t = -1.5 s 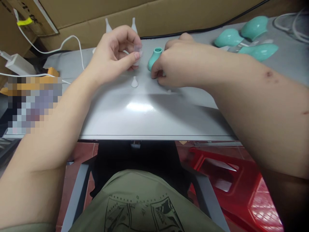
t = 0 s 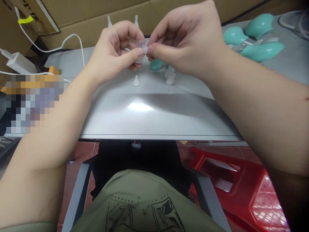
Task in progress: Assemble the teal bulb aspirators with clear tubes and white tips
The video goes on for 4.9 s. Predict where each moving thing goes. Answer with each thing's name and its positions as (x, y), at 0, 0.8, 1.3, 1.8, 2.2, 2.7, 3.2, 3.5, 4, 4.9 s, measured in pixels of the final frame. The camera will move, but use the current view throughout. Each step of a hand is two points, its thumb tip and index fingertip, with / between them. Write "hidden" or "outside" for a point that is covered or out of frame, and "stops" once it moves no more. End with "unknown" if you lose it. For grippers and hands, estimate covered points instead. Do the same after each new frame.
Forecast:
teal bulb: (156, 64) (156, 64) (156, 64) (156, 64) (156, 64) (156, 64) (156, 64) (156, 64) (156, 64) (142, 57)
clear tube connector: (142, 50) (143, 50) (145, 48) (150, 49) (149, 52) (150, 52) (148, 53) (148, 52) (150, 48) (144, 36)
left hand: (154, 49)/(141, 45) (157, 43)/(143, 45) (152, 46)/(148, 36) (156, 53)/(154, 48) (158, 56)/(152, 54) (152, 56)/(154, 36) (149, 56)/(151, 36) (150, 54)/(152, 34) (147, 54)/(141, 40) (148, 68)/(146, 61)
right hand: (149, 50)/(148, 51) (139, 56)/(149, 50) (145, 55)/(150, 41) (147, 59)/(141, 53) (148, 58)/(140, 55) (146, 56)/(140, 56) (140, 61)/(137, 59) (140, 61)/(136, 60) (150, 55)/(145, 43) (149, 47)/(141, 37)

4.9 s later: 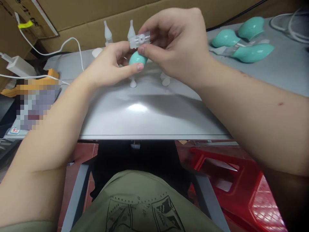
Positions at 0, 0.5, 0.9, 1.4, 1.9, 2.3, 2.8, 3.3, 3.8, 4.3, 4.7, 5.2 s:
teal bulb: (138, 60) (124, 56) (124, 57) (124, 55) (124, 59) (126, 55) (127, 52) (128, 52) (129, 52) (130, 53) (128, 58) (129, 60)
clear tube connector: (140, 40) (144, 41) (143, 46) (143, 47) (143, 53) (144, 46) (146, 45) (146, 44) (146, 43) (146, 45) (145, 52) (145, 54)
left hand: (144, 71)/(142, 63) (137, 66)/(127, 59) (140, 69)/(131, 58) (137, 64)/(131, 57) (138, 69)/(133, 60) (140, 64)/(131, 58) (142, 62)/(133, 55) (145, 63)/(133, 54) (141, 58)/(132, 56) (144, 58)/(135, 58) (140, 64)/(131, 62) (138, 68)/(133, 65)
right hand: (145, 50)/(137, 40) (148, 45)/(137, 38) (148, 53)/(139, 47) (148, 56)/(139, 48) (144, 60)/(140, 53) (148, 55)/(141, 51) (147, 53)/(141, 51) (145, 53)/(141, 53) (144, 49)/(141, 50) (145, 52)/(146, 51) (143, 55)/(145, 58) (144, 60)/(141, 61)

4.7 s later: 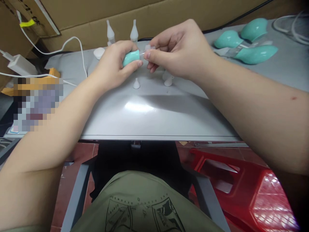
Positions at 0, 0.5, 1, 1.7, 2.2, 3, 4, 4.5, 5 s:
teal bulb: (131, 58) (132, 60) (130, 58) (121, 60) (122, 59) (123, 59) (124, 61) (125, 61) (128, 62)
clear tube connector: (147, 52) (148, 54) (142, 57) (135, 61) (134, 54) (136, 53) (137, 56) (138, 57) (140, 56)
white nozzle tip: (137, 84) (137, 84) (137, 84) (141, 85) (149, 49) (146, 52) (147, 55) stops
left hand: (143, 64)/(133, 62) (141, 68)/(135, 65) (141, 64)/(135, 60) (133, 69)/(128, 63) (137, 61)/(130, 65) (140, 61)/(133, 64) (148, 65)/(139, 65) (143, 73)/(140, 64) (141, 68)/(138, 61)

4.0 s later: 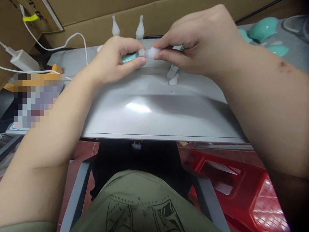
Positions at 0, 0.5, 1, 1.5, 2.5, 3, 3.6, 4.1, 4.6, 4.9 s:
teal bulb: (129, 58) (130, 58) (133, 59) (132, 62) (126, 64) (129, 65) hidden hidden hidden hidden
clear tube connector: (142, 53) (144, 54) (145, 54) (137, 42) (124, 48) hidden hidden hidden hidden hidden
white nozzle tip: (153, 52) (153, 53) (152, 54) (145, 25) (123, 34) (125, 32) stops
white nozzle tip: (173, 81) (173, 81) (173, 81) (173, 81) (173, 81) (173, 81) (173, 81) (173, 81) (168, 77) (161, 72)
left hand: (155, 62)/(144, 63) (148, 71)/(144, 62) (147, 66)/(143, 59) (150, 48)/(142, 40) (138, 54)/(123, 33) (132, 52)/outside (150, 55)/(149, 59) (147, 70)/(149, 73) (154, 71)/(158, 68) (158, 78)/(163, 61)
right hand: (155, 54)/(147, 51) (153, 55)/(150, 54) (152, 56)/(150, 62) (173, 15)/(166, 26) (176, 50)/(178, 52) unknown

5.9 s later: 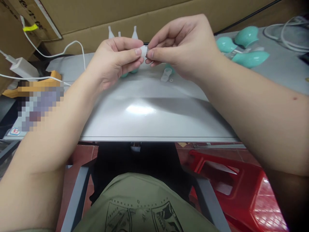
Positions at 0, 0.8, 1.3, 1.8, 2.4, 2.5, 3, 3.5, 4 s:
white nozzle tip: (143, 52) (143, 52) (144, 51) (145, 53) (146, 54) (146, 55) (147, 58) (147, 62) (148, 66)
left hand: (143, 52)/(141, 45) (145, 57)/(141, 46) (149, 54)/(143, 46) (145, 56)/(143, 48) (145, 60)/(147, 46) (146, 60)/(148, 47) (144, 62)/(149, 56) (149, 68)/(151, 62) (148, 72)/(151, 67)
right hand: (138, 57)/(150, 50) (141, 56)/(148, 49) (144, 57)/(149, 48) (144, 56)/(150, 50) (145, 60)/(153, 53) (147, 59)/(153, 52) (149, 63)/(155, 55) (150, 63)/(156, 56) (150, 70)/(157, 61)

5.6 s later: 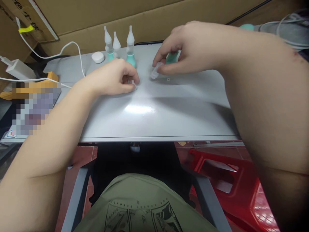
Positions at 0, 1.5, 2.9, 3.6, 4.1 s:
clear tube connector: (156, 72) (140, 60) (142, 56) stops
left hand: (134, 89)/(136, 87) (140, 64)/(147, 56) (144, 63)/(149, 53) (145, 64)/(150, 54) (145, 60)/(159, 53)
right hand: (162, 73)/(157, 69) (173, 77)/(172, 75) (142, 59)/(146, 59) (144, 62)/(148, 60) (141, 63)/(151, 54)

